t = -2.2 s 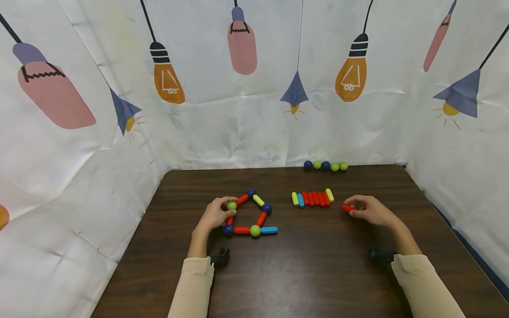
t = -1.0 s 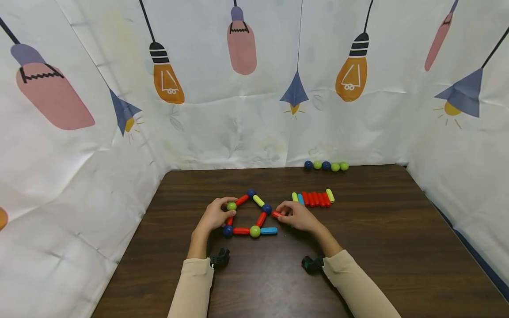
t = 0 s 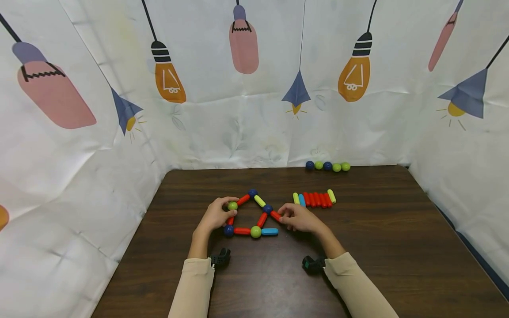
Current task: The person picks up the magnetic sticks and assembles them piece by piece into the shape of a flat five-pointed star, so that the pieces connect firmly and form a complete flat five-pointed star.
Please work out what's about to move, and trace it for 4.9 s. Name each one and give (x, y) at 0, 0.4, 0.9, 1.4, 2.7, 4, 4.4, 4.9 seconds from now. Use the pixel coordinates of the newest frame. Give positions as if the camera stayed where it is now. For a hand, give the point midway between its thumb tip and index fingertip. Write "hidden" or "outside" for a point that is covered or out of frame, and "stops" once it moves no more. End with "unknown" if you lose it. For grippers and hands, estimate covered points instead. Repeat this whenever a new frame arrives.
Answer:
green magnetic ball: (346, 167) (346, 167) (346, 167) (346, 167) (345, 166) (347, 185) (311, 209) (289, 225)
right hand: (272, 220) (270, 221) (269, 226) (273, 221) (340, 166) (337, 187) (301, 213) (279, 227)

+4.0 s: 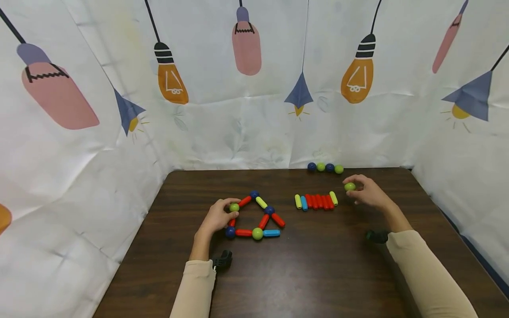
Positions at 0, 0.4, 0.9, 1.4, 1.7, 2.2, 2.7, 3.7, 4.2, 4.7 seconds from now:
red magnetic stick: (278, 220) (278, 220) (278, 220) (278, 220) (278, 220) (278, 220) (276, 220) (276, 219) (276, 220) (270, 226)
green magnetic ball: (350, 187) (313, 211) (291, 227) (286, 230) (286, 230) (285, 231) (285, 230) (285, 230) (285, 230) (271, 239)
right hand: (340, 189) (303, 215) (281, 229) (279, 232) (278, 232) (274, 233) (269, 238) (268, 234) (278, 233) (269, 243)

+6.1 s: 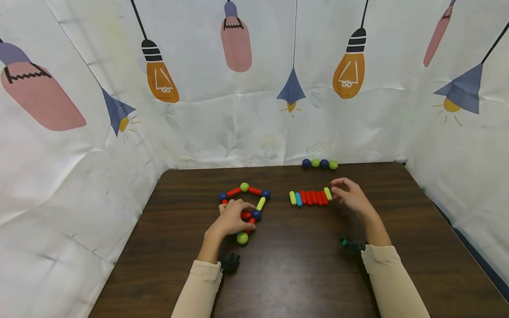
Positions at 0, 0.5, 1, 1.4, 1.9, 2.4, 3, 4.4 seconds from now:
yellow-green magnetic stick: (328, 193) (328, 193) (328, 193) (328, 195) (333, 195) (347, 202) (348, 206) (270, 215)
right hand: (326, 186) (329, 189) (326, 191) (321, 190) (326, 192) (345, 199) (345, 208) (263, 217)

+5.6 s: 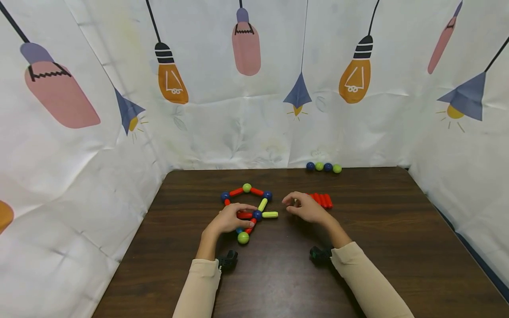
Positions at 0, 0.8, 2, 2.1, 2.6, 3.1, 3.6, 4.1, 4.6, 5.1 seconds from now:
red magnetic stick: (328, 201) (329, 201) (347, 211) (346, 212) (319, 205) (284, 203) (278, 200) stops
right hand: (278, 208) (323, 199) (342, 213) (341, 214) (314, 208) (277, 206) (271, 203) (269, 203) (269, 206) (266, 212)

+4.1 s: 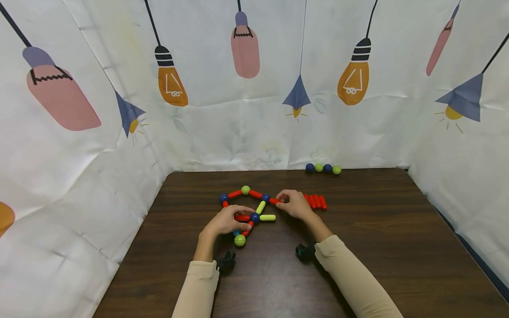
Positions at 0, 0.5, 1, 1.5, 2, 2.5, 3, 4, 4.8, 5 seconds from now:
green magnetic ball: (336, 170) (336, 170) (336, 170) (336, 170) (336, 170) (336, 170) (336, 169) (340, 176) (330, 185) (318, 193)
right hand: (269, 204) (269, 208) (266, 213) (267, 213) (267, 212) (310, 179) (330, 170) (331, 177) (321, 187) (309, 195)

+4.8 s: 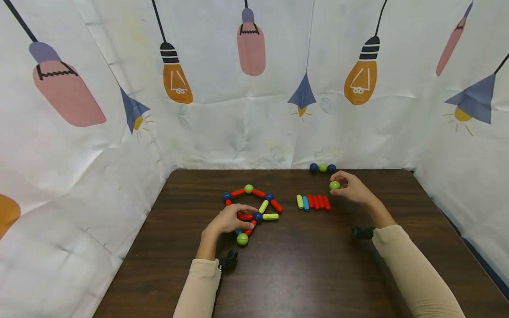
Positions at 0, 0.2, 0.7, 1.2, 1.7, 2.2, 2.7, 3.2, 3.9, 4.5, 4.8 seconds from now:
green magnetic ball: (243, 239) (243, 239) (243, 239) (243, 239) (243, 239) (240, 240) (223, 235) (220, 226) (216, 215) stops
yellow-green magnetic stick: (271, 216) (271, 216) (271, 216) (271, 216) (271, 216) (270, 217) (258, 224) (250, 229) stops
red magnetic stick: (277, 206) (277, 206) (277, 206) (277, 206) (277, 206) (275, 207) (269, 216) (262, 222) (260, 227) stops
green magnetic ball: (335, 185) (322, 194) (293, 213) (286, 213) (284, 215) (283, 216) (271, 228) (261, 235) (252, 239) stops
right hand: (325, 188) (313, 196) (283, 216) (276, 217) (275, 217) (275, 218) (265, 230) (270, 221) (321, 194) (319, 201) (323, 202)

